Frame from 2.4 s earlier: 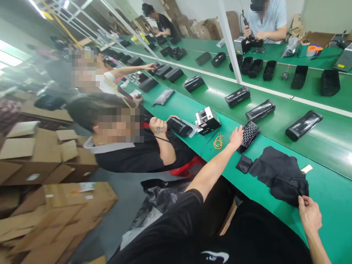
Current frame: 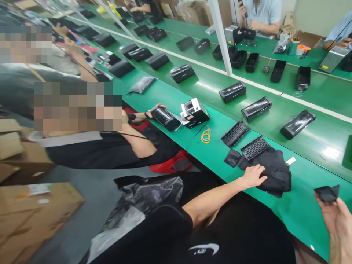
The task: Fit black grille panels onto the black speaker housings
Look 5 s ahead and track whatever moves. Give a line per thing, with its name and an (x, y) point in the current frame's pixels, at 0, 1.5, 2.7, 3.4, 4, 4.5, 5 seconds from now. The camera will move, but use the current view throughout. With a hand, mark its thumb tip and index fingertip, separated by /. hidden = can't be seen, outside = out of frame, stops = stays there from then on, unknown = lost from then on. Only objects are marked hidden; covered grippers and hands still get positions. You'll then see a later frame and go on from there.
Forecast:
black honeycomb grille panel: (255, 148) (255, 148) (269, 157) (282, 181) (288, 183) (286, 180) (286, 179)
black mesh fabric piece: (327, 193) (269, 168) (271, 161) (283, 181) (287, 183) (285, 181) (286, 180)
left hand: (267, 178)/(266, 171) (252, 161)/(255, 153) (258, 147)/(258, 150) (270, 165)/(270, 160) (274, 166)/(273, 164) (282, 168)/(273, 161) (282, 166)/(274, 161)
right hand: (333, 197)/(328, 196) (276, 155)/(280, 157) (285, 155)/(285, 154) (300, 185)/(301, 187) (300, 186)/(303, 189) (298, 182)/(301, 188) unknown

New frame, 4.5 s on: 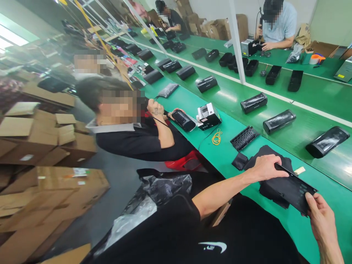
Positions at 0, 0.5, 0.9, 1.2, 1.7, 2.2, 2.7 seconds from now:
left hand: (289, 176)/(279, 168) (289, 174)/(281, 168) (281, 171)/(280, 164) (281, 172)/(280, 164) stops

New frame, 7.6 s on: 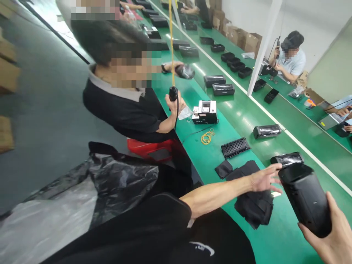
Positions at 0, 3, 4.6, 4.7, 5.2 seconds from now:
black speaker housing: (306, 199) (283, 142) stops
black honeycomb grille panel: hidden (234, 151) (259, 188) stops
black mesh fabric piece: hidden (254, 211) (273, 251) (264, 246) (258, 211)
left hand: (284, 179)/(292, 176) (225, 149)/(224, 148) (255, 216)/(260, 198) (266, 222)/(271, 213) (252, 192)/(247, 198)
right hand: (300, 214)/(323, 191) (247, 220)/(244, 225) (280, 236)/(274, 235) (269, 227)/(263, 229) (268, 217)/(266, 220)

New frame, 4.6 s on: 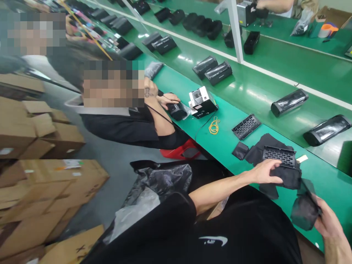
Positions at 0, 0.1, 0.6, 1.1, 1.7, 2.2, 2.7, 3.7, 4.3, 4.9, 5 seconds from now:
black honeycomb grille panel: (279, 156) (279, 156) (279, 156) (280, 157) (281, 157) (293, 172) (296, 175) (299, 174) stops
black mesh fabric piece: (305, 207) (295, 206) (283, 177) (282, 167) (282, 166) (292, 174) (296, 176) (299, 176) stops
left hand: (280, 182)/(283, 165) (292, 188)/(297, 178) (273, 162)/(269, 168) (267, 157)/(265, 151) (270, 147)/(266, 149) (279, 156)/(273, 153) (282, 158)/(276, 155) (284, 166)/(284, 154) stops
right hand: (311, 194)/(304, 194) (297, 189)/(292, 191) (295, 181)/(294, 183) (290, 154)/(296, 157) (296, 156)/(299, 160) (313, 174)/(315, 176) (318, 178)/(320, 180) (315, 181)/(320, 183) (317, 180)/(321, 184) stops

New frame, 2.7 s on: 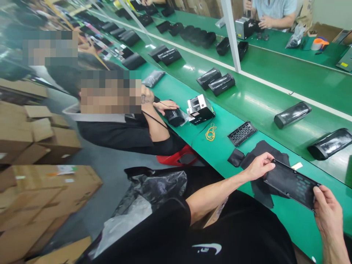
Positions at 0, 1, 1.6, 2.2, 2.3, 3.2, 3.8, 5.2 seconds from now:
black honeycomb grille panel: (291, 184) (295, 183) (296, 184) (296, 182) (296, 182) (297, 185) (300, 184) (281, 159)
black mesh fabric piece: (291, 185) (295, 185) (296, 186) (296, 184) (296, 184) (297, 187) (299, 187) (280, 163)
black speaker housing: (331, 144) (331, 144) (331, 144) (331, 144) (331, 144) (331, 144) (331, 144) (350, 146)
left hand: (277, 167)/(272, 163) (279, 175)/(279, 162) (278, 175)/(281, 162) (279, 173)/(280, 161) (279, 173)/(280, 160) (281, 172)/(282, 163) (281, 169)/(284, 162) (277, 144)/(292, 165)
right hand: (314, 187)/(316, 189) (311, 190)/(317, 193) (313, 190)/(318, 193) (313, 190)/(320, 193) (314, 189)/(319, 192) (314, 188)/(321, 195) (319, 200)/(322, 197) outside

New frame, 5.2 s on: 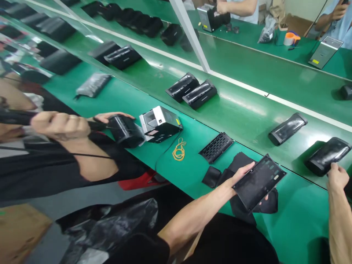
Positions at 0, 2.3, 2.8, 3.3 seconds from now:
black speaker housing: (328, 155) (287, 205) (299, 237) (286, 205)
left hand: (255, 161)/(273, 184) (291, 181)/(296, 151) (267, 190)/(294, 135) (263, 174)/(276, 156)

